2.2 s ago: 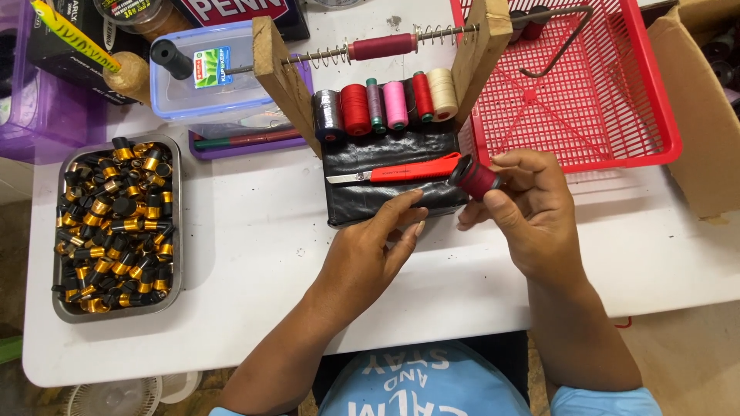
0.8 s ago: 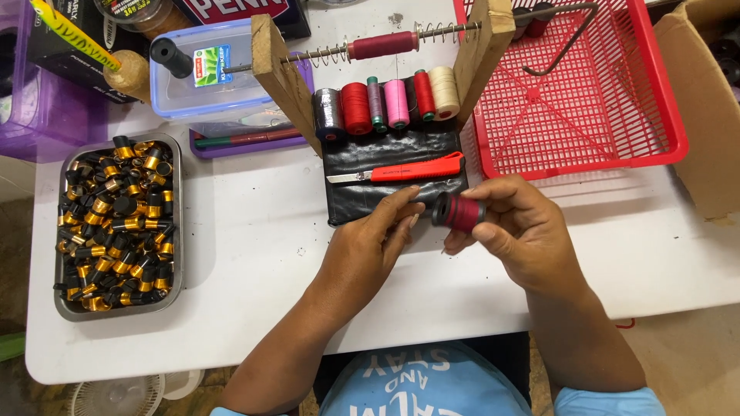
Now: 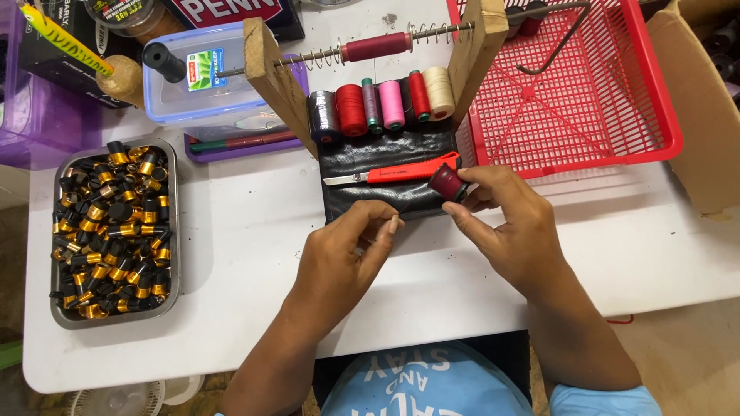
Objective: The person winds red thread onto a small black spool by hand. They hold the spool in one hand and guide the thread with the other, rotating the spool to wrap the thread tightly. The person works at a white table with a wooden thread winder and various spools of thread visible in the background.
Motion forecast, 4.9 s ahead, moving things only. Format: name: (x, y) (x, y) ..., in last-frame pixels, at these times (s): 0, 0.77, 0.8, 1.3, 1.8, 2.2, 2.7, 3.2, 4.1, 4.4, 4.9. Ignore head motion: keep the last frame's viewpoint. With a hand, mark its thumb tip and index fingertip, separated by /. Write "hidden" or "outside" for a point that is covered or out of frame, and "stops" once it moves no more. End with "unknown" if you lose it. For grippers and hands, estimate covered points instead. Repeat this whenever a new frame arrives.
small black spool with dark red thread: (449, 184) (454, 191) (454, 192) (448, 195) (447, 204) (454, 209) stops
left hand: (395, 224)/(397, 216) (412, 231)/(416, 192) (414, 232)/(418, 190) (422, 238)/(425, 196) (427, 244)/(428, 198) (435, 260)/(443, 209) stops
right hand: (447, 204)/(458, 171) (459, 212)/(463, 179) (459, 212)/(462, 181) (458, 211)/(453, 183) (438, 222)/(439, 181) (442, 221)/(442, 185) (454, 222)/(449, 199) (451, 218)/(450, 195) (456, 220)/(457, 184) (454, 222)/(452, 191) (457, 221)/(450, 193)

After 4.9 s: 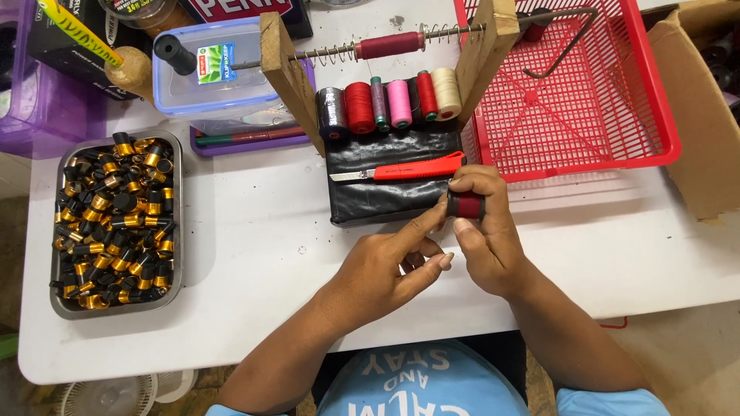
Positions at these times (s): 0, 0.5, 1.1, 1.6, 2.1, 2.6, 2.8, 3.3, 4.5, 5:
small black spool with dark red thread: (465, 205) (469, 202) (464, 200) (462, 201) (465, 204) (462, 200) (457, 198) (460, 195) (475, 191) (434, 267)
left hand: (443, 259)/(448, 201) (445, 259)/(449, 201) (444, 259)/(447, 199) (441, 255)/(445, 198) (444, 261)/(448, 201) (444, 258)/(445, 197) (443, 254)/(442, 197) (441, 253)/(440, 189) (428, 218)/(438, 206) (392, 201)/(400, 178)
right hand: (464, 217)/(457, 190) (456, 219)/(460, 172) (477, 216)/(447, 169) (450, 220)/(445, 177) (458, 215)/(458, 189) (454, 223)/(447, 173) (466, 221)/(459, 147) (462, 218)/(469, 144) (488, 205)/(483, 174) (449, 278)/(434, 251)

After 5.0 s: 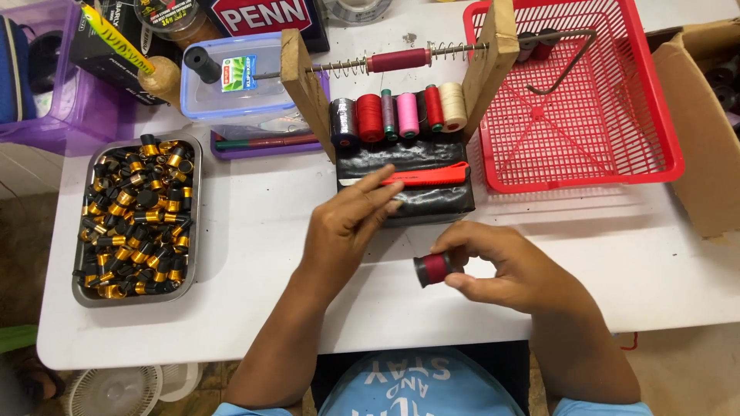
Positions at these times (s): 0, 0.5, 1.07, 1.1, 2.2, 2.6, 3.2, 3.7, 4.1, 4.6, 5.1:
small black spool with dark red thread: (434, 268) (452, 200) (467, 186) (467, 186) (439, 255) (443, 209) (466, 184) (465, 195) (457, 212) (425, 243) (452, 189)
left hand: (395, 203)/(404, 182) (392, 220)/(391, 215) (411, 230)/(411, 225) (412, 230)/(412, 224) (403, 211)/(411, 198) (385, 213)/(388, 208) (406, 224)/(409, 219) (412, 227)/(414, 221) (414, 226)/(420, 218) (374, 201)/(381, 194) (399, 228)/(403, 227)
right hand: (447, 279)/(434, 252) (452, 217)/(460, 188) (465, 208)/(480, 176) (466, 208)/(480, 176) (456, 269)/(446, 236) (443, 229)/(446, 196) (468, 201)/(482, 172) (472, 216)/(480, 186) (467, 231)/(465, 198) (435, 263)/(429, 230) (451, 208)/(463, 178)

